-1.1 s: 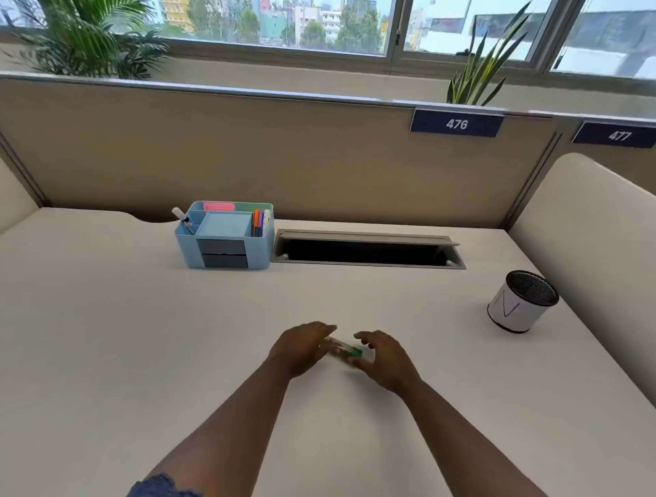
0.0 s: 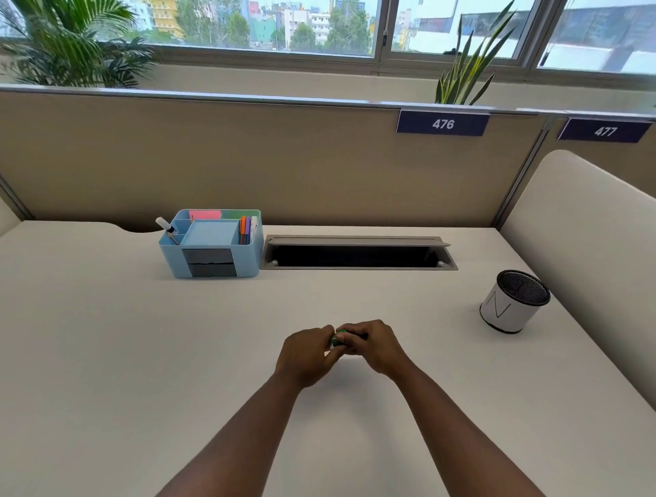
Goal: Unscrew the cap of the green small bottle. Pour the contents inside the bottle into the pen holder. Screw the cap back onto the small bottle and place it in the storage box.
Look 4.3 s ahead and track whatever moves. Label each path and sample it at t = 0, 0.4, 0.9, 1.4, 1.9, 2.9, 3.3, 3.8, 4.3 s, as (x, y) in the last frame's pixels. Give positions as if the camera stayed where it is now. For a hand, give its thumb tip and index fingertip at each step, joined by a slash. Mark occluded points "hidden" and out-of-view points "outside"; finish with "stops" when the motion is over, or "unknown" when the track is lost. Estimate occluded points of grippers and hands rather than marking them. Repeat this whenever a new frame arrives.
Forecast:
small clear bottle: (332, 342) (325, 331) (322, 326) (357, 325) (460, 314) (533, 293) (549, 294) (495, 268) (357, 276)
green bottle cap: (339, 336) (355, 329) (363, 357) (370, 363) stops
left hand: (345, 340)/(329, 344) (334, 339)/(326, 337) (331, 336)/(325, 322) (362, 323)/(356, 309) (444, 328)/(424, 305) (413, 360)/(396, 317) (413, 360)/(396, 317) (418, 311)/(401, 289) (362, 275)/(361, 271)
right hand: (340, 336)/(333, 338) (353, 336)/(352, 318) (362, 366)/(361, 356) (386, 341)/(386, 326) (471, 332)/(470, 325) (543, 301)/(550, 286) (553, 302)/(558, 284) (512, 276)/(511, 274) (376, 287)/(369, 291)

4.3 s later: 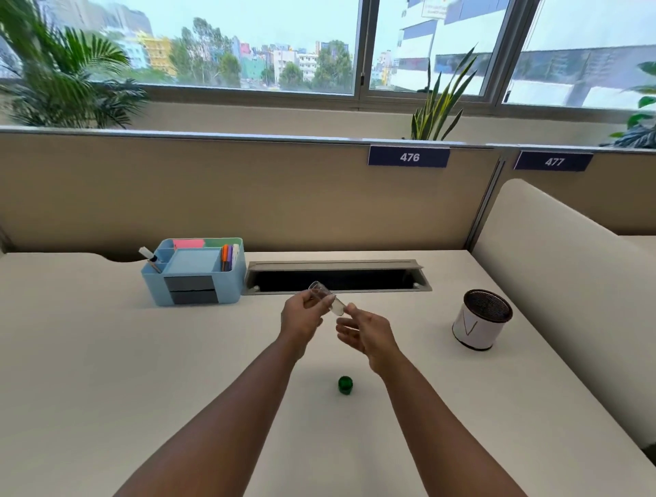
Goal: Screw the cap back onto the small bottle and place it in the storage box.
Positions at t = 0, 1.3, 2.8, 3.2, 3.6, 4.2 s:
small clear bottle: (327, 298) (305, 317) (302, 320) (304, 325) (279, 329) (208, 273)
green bottle cap: (345, 384) (322, 296) (314, 312) (318, 318) (298, 317) (227, 266)
left hand: (332, 297)/(330, 294) (315, 323)/(311, 309) (315, 327)/(317, 321) (317, 336)/(316, 322) (257, 345)/(240, 309) (142, 309)/(126, 276)
right hand: (345, 309)/(340, 313) (316, 304)/(316, 288) (316, 319)/(318, 304) (314, 330)/(318, 314) (293, 324)/(298, 309) (218, 271)/(227, 261)

